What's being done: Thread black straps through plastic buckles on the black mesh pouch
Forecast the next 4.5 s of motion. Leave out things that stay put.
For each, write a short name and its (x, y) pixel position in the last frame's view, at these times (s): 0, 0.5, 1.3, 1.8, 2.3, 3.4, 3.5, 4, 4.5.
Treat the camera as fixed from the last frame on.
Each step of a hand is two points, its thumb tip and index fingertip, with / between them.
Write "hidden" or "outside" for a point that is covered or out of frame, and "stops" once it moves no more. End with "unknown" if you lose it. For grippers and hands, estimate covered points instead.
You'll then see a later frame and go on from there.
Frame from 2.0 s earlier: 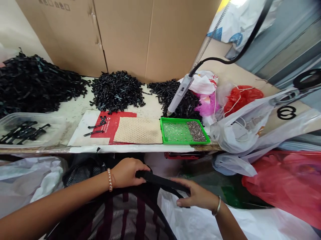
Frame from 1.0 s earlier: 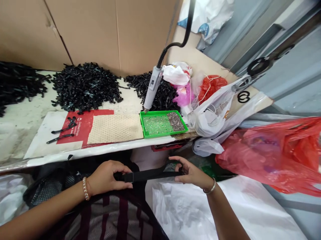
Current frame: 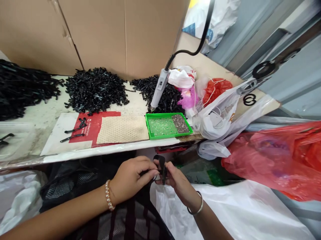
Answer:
black mesh pouch with straps and buckles: (160, 168) (149, 168) (145, 171) (143, 166) (135, 163) (135, 162) (136, 162) (140, 161) (146, 161)
left hand: (156, 173)/(158, 176) (148, 166)/(148, 171) (141, 169)/(143, 168) (139, 171)/(142, 150) (134, 169)/(137, 157) (135, 167)/(138, 157) (136, 169)/(139, 159) (142, 168)/(138, 165) (146, 163)/(146, 169)
right hand: (168, 163)/(156, 165) (147, 180)/(146, 156) (140, 182)/(141, 163) (139, 181)/(140, 157) (142, 162)/(142, 161) (143, 161)/(142, 160) (142, 161)/(141, 161) (138, 176)/(136, 151) (143, 172)/(141, 159)

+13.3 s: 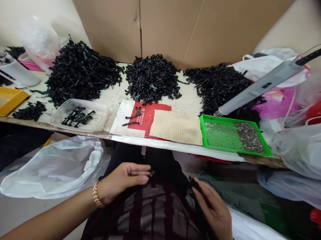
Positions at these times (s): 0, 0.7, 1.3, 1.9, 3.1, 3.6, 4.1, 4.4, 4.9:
black mesh pouch with straps and buckles: (194, 185) (175, 183) (167, 186) (178, 185) (207, 176) (231, 225) (209, 193) (183, 192) (178, 194)
left hand: (150, 182)/(151, 171) (158, 184)/(159, 168) (155, 185)/(158, 166) (151, 182)/(154, 164) (130, 156)/(123, 144) unknown
right hand: (193, 194)/(190, 182) (181, 185)/(178, 176) (175, 187)/(166, 181) (179, 190)/(175, 178) (210, 168)/(205, 166) (240, 207)/(231, 186) (203, 193)/(210, 179) (178, 196)/(181, 187) (182, 208)/(177, 179)

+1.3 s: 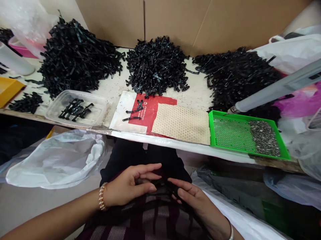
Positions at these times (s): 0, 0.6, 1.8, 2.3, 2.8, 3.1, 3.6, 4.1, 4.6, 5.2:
black mesh pouch with straps and buckles: (170, 188) (180, 188) (214, 180) (236, 231) (214, 198) (186, 195) (181, 198) (173, 192) (180, 189) (196, 194)
left hand: (157, 189)/(160, 166) (152, 185)/(155, 164) (130, 156)/(123, 141) unknown
right hand: (177, 190)/(168, 181) (182, 193)/(178, 179) (217, 170)/(211, 166) (247, 214)/(238, 189) (207, 197)/(216, 182) (180, 198)/(184, 188) (185, 213)/(180, 181) (183, 204)/(172, 188) (183, 201)/(181, 180) (199, 193)/(201, 192)

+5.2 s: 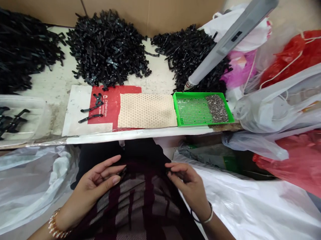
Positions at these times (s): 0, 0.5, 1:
black mesh pouch with straps and buckles: (170, 175) (202, 185) (149, 174)
left hand: (119, 175)/(118, 158) (115, 167)/(112, 153) (121, 176)/(121, 158)
right hand: (172, 173)/(174, 170) (204, 159)/(200, 153) (147, 179)/(149, 168)

